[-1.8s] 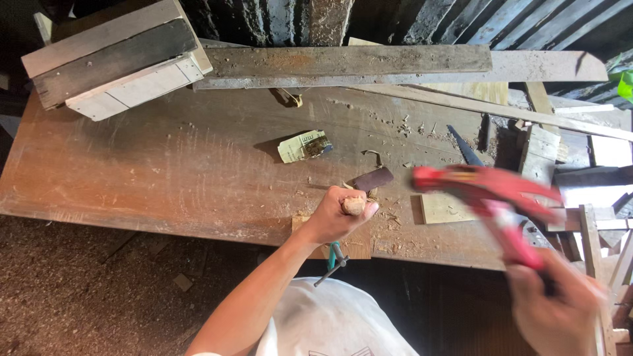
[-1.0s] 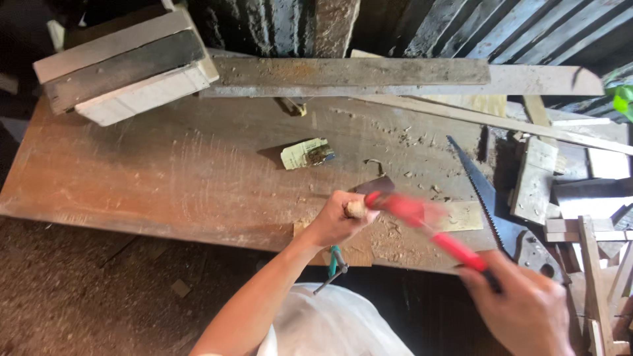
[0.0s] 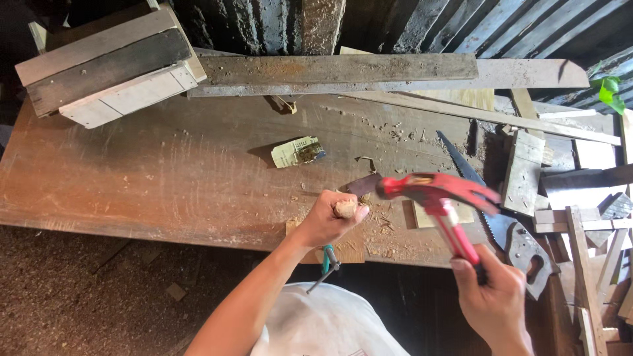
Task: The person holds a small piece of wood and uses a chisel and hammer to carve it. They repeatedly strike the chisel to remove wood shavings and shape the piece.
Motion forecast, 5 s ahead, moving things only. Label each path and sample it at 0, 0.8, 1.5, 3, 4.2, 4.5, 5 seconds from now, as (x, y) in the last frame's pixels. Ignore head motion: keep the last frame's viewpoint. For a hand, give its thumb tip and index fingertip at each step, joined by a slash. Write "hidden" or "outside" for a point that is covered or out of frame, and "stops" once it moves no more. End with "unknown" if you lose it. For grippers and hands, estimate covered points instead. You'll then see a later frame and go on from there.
red claw hammer: (442, 212) (500, 214) (418, 203) (411, 226) (445, 285) (378, 244) (434, 298)
left hand: (366, 211)/(343, 222) (366, 211)/(344, 222) (368, 214)/(344, 223) (361, 221)/(338, 226) stops
right hand: (454, 255)/(462, 262) (490, 245)/(481, 249) (434, 242)/(439, 247) (407, 276)/(405, 279) (437, 339)/(435, 327) (390, 301)/(403, 302) (416, 319)/(420, 315)

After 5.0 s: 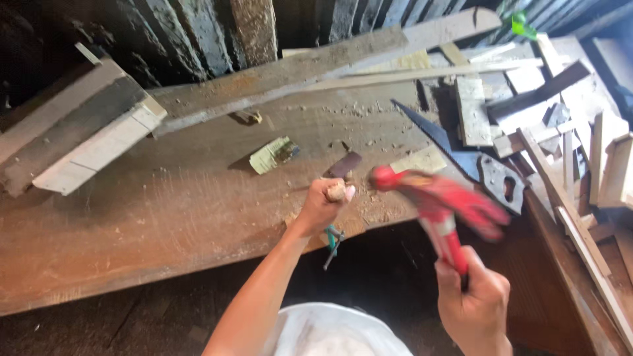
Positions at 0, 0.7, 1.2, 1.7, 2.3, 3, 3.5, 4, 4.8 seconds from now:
red claw hammer: (441, 223) (441, 201) (381, 200) (425, 195) (380, 203) (377, 205) (434, 198) (411, 204) (379, 205)
left hand: (352, 189)/(338, 199) (354, 187)/(337, 199) (350, 193)/(347, 196) (354, 189)/(340, 200) (351, 195)/(349, 196) (349, 190)/(348, 193) (357, 184)/(339, 195) (355, 186)/(343, 197) (352, 196)/(357, 194)
right hand: (433, 247)/(435, 244) (439, 228)/(445, 228) (412, 243)/(427, 245) (435, 235)/(448, 234) (417, 250)/(431, 246) (408, 247)/(424, 247) (433, 232)/(434, 222) (419, 236)/(422, 227) (409, 250)/(424, 251)

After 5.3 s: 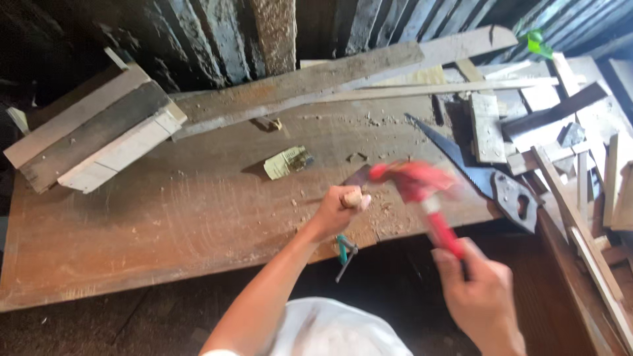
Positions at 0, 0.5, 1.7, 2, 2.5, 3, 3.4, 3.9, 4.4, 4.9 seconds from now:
red claw hammer: (429, 206) (463, 224) (392, 185) (384, 172) (374, 179) (376, 173) (392, 181) (457, 275) (413, 291) (456, 284)
wooden-handled chisel: (350, 200) (349, 199) (343, 209) (339, 214) (343, 234) (346, 251) (347, 245) (339, 243) (345, 249) (344, 262)
left hand: (366, 204)/(358, 208) (370, 199)/(352, 209) (364, 207)/(345, 218) (360, 207)/(350, 219) (358, 218)/(346, 236) (359, 241)/(349, 254) (359, 231)/(348, 244) (351, 230)/(343, 242) (359, 245)/(351, 247) (363, 262)/(352, 267)
right hand: (438, 253)/(441, 249) (450, 247)/(454, 239) (404, 223)/(404, 233) (409, 205)/(407, 211) (406, 209)/(407, 217) (408, 205)/(408, 212) (424, 201)/(418, 217) (453, 280)/(451, 261) (419, 314)/(419, 304) (454, 309)/(447, 304)

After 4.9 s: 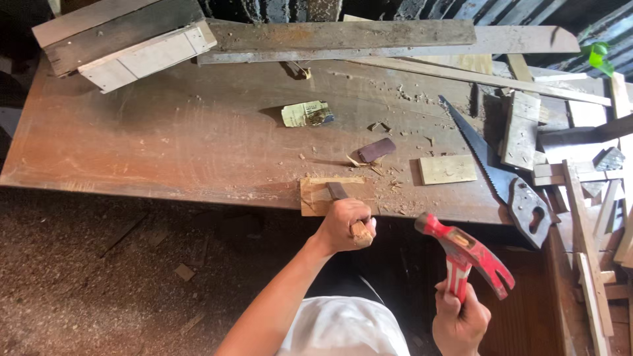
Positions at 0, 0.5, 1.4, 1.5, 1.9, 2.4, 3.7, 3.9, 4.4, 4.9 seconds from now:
red claw hammer: (458, 267) (431, 279) (407, 276) (413, 274) (423, 307) (401, 310) (425, 306) (396, 288) (442, 345) (411, 281)
right hand: (449, 288)/(442, 285) (431, 302)/(428, 299) (411, 293)/(415, 280) (414, 295)/(415, 288) (415, 309)/(418, 297) (394, 303)/(409, 298) (404, 293)/(407, 290) (404, 300)/(410, 295) (414, 303)/(425, 299) (407, 304)/(422, 295)

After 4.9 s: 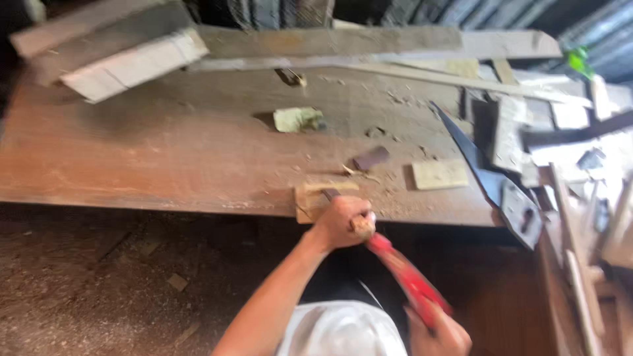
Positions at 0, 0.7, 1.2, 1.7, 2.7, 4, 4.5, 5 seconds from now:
red claw hammer: (410, 280) (452, 320) (409, 286) (397, 272) (395, 276) (445, 217) (440, 218) (435, 225)
wooden-handled chisel: (353, 216) (351, 215) (354, 216) (349, 215) (349, 217) (299, 204) (320, 218) (334, 221)
left hand: (370, 221)/(362, 219) (371, 220)/(361, 220) (372, 227)/(362, 225) (370, 229)/(362, 224) (369, 235)/(362, 226) (301, 201)/(298, 213) (333, 213)/(321, 224) (349, 223)/(338, 233)
right hand: (408, 303)/(422, 293) (404, 299)/(413, 282) (406, 305)/(415, 296) (400, 294)/(408, 285) (407, 297)/(412, 294) (436, 240)/(426, 247) (431, 245)/(421, 252) (427, 252)/(417, 258)

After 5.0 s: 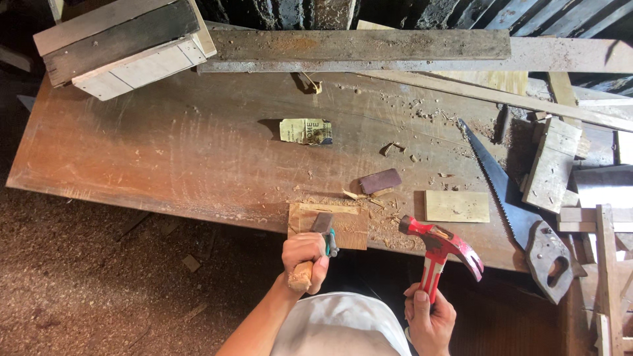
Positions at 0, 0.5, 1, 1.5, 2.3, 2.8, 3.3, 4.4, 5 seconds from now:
red claw hammer: (434, 261) (433, 261) (435, 261) (427, 268) (392, 285) (419, 300) (408, 287) (404, 293) (398, 275)
wooden-handled chisel: (310, 251) (319, 247) (327, 218) (329, 228) (325, 241) (331, 214) (337, 205) (341, 225) (340, 220)
left hand: (325, 256)/(312, 264) (337, 247)/(322, 255) (346, 210)/(332, 220) (348, 218)/(334, 228) (345, 233)/(331, 240) (350, 209)/(334, 221) (357, 204)/(341, 213) (360, 226)/(345, 225) (357, 221)/(344, 223)
right hand: (419, 289)/(408, 292) (419, 289)/(408, 293) (421, 289)/(410, 292) (414, 296)/(405, 298) (401, 324)/(394, 314) (425, 340)/(419, 315) (410, 328)/(403, 316) (394, 326)/(404, 307) (402, 313)/(404, 305)

